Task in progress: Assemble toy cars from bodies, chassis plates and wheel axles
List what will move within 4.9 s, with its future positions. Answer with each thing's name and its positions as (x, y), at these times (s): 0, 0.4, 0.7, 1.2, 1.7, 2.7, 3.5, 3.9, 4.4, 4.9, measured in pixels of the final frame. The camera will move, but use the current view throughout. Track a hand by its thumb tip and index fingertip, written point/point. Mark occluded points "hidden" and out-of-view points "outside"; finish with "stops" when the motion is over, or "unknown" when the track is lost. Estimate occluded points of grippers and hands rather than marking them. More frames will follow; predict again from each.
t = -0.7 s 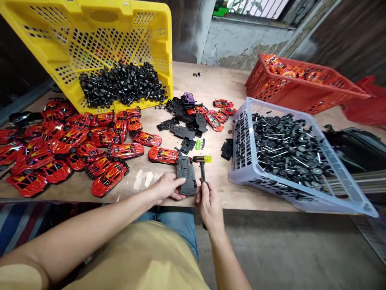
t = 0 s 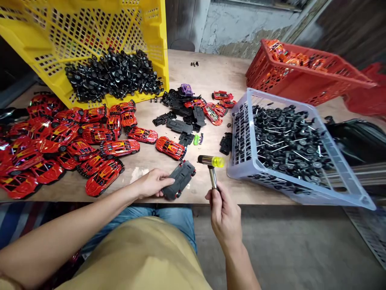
yellow-tipped mallet with black handle: (214, 182) (190, 196) (196, 186) (197, 152) stops
red toy car with black underside: (179, 180) (169, 188) (171, 185) outside outside stops
red toy car with flame stripes: (171, 147) (171, 147) (171, 147) (159, 151) (148, 150) (111, 137) hidden hidden (121, 148) (121, 148)
black chassis plate: hidden hidden hidden hidden hidden hidden (162, 124) (138, 111) (139, 125) (134, 126)
short axle with black wheels: hidden hidden hidden hidden hidden hidden hidden hidden (157, 101) (169, 116)
left hand: (178, 179)/(173, 186) (169, 187)/(159, 194) (168, 185)/(161, 193) outside (60, 167)/(28, 147) (101, 176)/(96, 165) (166, 111)/(164, 108) (136, 104)/(146, 108) (128, 116)/(138, 122) (128, 120)/(135, 130)
right hand: (216, 192)/(211, 182) (196, 205)/(191, 191) (199, 195)/(196, 184) (168, 152)/(169, 142) (152, 151)/(149, 142) (105, 139)/(104, 121) (171, 137)/(171, 125) (162, 134)/(159, 127) (152, 97)/(159, 98) (164, 110)/(168, 115)

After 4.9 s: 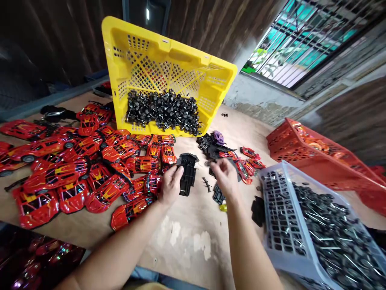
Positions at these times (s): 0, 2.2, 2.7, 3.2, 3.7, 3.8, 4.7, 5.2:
black chassis plate: (186, 173) (212, 213) (207, 199) (203, 188) (198, 183) (198, 183) (200, 180) (204, 183)
short axle with black wheels: (210, 164) (205, 207) (205, 207) (205, 207) (208, 208) (209, 206) (206, 191) (208, 194)
left hand: (184, 167)/(184, 176) (209, 214)/(210, 206) unknown

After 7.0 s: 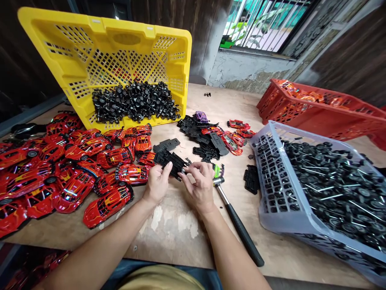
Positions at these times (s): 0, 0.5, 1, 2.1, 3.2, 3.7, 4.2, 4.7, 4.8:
black chassis plate: (172, 163) (173, 164) (171, 163) (175, 175) (180, 183) (176, 187) (177, 187) (178, 177) (174, 173)
red toy car body shell: (232, 144) (232, 144) (232, 144) (232, 144) (232, 144) (232, 144) (232, 144) (240, 132) (232, 138)
short axle with black wheels: (183, 171) (183, 172) (181, 171) (178, 189) (176, 197) (171, 201) (173, 199) (178, 191) (175, 186)
metal axle with black wheels: hidden hidden hidden (342, 183) (275, 161) (182, 174) (182, 174) (179, 164) (174, 161)
left hand: (170, 163)/(168, 176) (171, 162)/(168, 175) (178, 167)/(176, 172) (176, 168)/(179, 167) (183, 173)/(188, 171) (179, 162)/(189, 174) (179, 165)/(190, 174) (172, 159)/(185, 163) (169, 157)/(181, 161)
right hand: (182, 172)/(184, 169) (181, 172)/(184, 168) (181, 172)/(183, 170) (324, 189)/(316, 181) (272, 162)/(277, 153) (191, 182)/(183, 178) (199, 167)/(196, 167) (232, 137)/(235, 137) (227, 143)/(230, 143)

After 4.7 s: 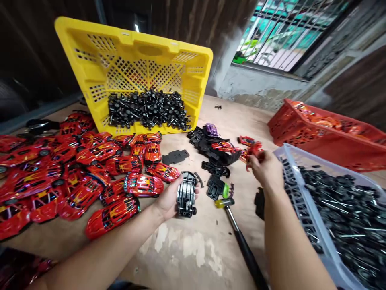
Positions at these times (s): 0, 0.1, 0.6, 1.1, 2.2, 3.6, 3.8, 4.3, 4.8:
black chassis plate: (187, 194) (183, 190) (181, 191) (188, 192) (187, 189) (189, 189) (189, 187) (194, 209) (200, 204)
red toy car body shell: (253, 152) (246, 159) (203, 207) (194, 197) (193, 200) (192, 201) (192, 199) (195, 208) (199, 200)
short axle with black wheels: (186, 211) (184, 205) (178, 207) hidden hidden hidden hidden hidden hidden
left hand: (182, 174)/(195, 181) (179, 171)/(191, 177) (181, 171)/(190, 179) (183, 181)/(188, 171) (182, 184)/(190, 173) (182, 185)/(189, 174) (184, 187)/(191, 175) (196, 193)/(199, 187) (200, 197)/(201, 185)
right hand: (245, 157)/(248, 157) (241, 164)/(244, 164) (210, 217)/(206, 199) (196, 199)/(196, 180) (196, 203)/(196, 184) (196, 204)/(196, 185) (193, 205)/(197, 186) (202, 193)/(200, 185) (205, 198)/(207, 191)

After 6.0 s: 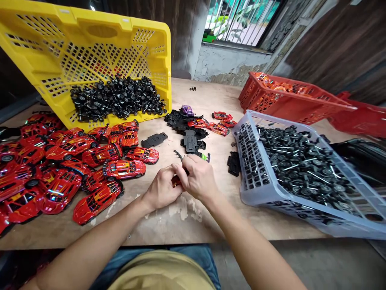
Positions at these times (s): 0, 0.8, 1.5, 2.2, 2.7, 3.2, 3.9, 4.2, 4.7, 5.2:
yellow-tipped mallet with black handle: (206, 158) (206, 158) (206, 158) (206, 158) (206, 158) (206, 158) (211, 175) (212, 180) (215, 188) (203, 219)
black chassis plate: (177, 180) (189, 193) (189, 195) (189, 190) (183, 194) (181, 192) (178, 191) (176, 195) (169, 196) (165, 195)
red toy car body shell: (177, 180) (189, 199) (190, 201) (187, 183) (183, 191) (181, 186) (178, 187) (176, 192) (169, 198) (165, 197)
left hand: (186, 181)/(185, 179) (188, 203)/(187, 190) (187, 200)/(187, 194) (177, 188)/(178, 178) (180, 195)/(185, 188) (185, 195)/(186, 182) (179, 197)/(180, 186) (176, 197)/(180, 184) (159, 189)/(154, 185) (165, 195)/(158, 195)
right hand: (177, 164)/(185, 174) (195, 200)/(197, 194) (192, 206)/(195, 198) (189, 204)/(189, 180) (187, 196)/(185, 189) (186, 195)/(194, 177) (170, 201)/(175, 185) (170, 200)/(175, 189) (215, 193)/(218, 188) (208, 226)/(205, 237)

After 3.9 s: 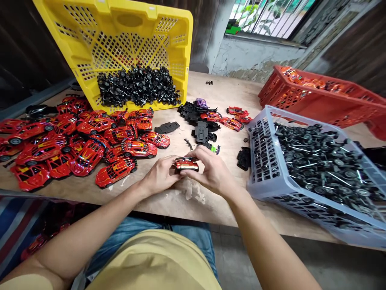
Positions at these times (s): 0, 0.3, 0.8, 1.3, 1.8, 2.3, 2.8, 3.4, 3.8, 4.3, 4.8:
yellow-tipped mallet with black handle: (224, 180) (223, 178) (220, 175) (205, 198) (205, 191) (206, 184) (209, 165) (221, 173) (195, 169) (224, 165) (221, 174)
black chassis plate: (186, 168) (184, 170) (176, 175) (172, 174) (173, 173) (174, 171) (178, 179) (175, 179) (179, 177) (9, 122) hidden
red toy car body shell: (186, 164) (184, 168) (176, 176) (172, 175) (173, 175) (174, 173) (178, 180) (175, 180) (179, 178) (6, 118) hidden
left hand: (186, 174)/(188, 165) (183, 173)/(188, 163) (168, 166)/(163, 164) (173, 173)/(165, 174) (175, 173)/(167, 176) (176, 172)/(168, 175) (178, 177)/(171, 174) (183, 178)/(179, 193) (184, 178)/(178, 193) (1, 129)/outside (110, 127)/(110, 123)
right hand: (178, 172)/(184, 162) (178, 171)/(183, 164) (220, 180)/(224, 176) (210, 204)/(206, 213) (218, 206)/(212, 183) (217, 196)/(211, 176) (197, 179)/(207, 153) (211, 185)/(217, 165) (198, 180)/(194, 162) (223, 173)/(222, 163) (219, 128)/(216, 124)

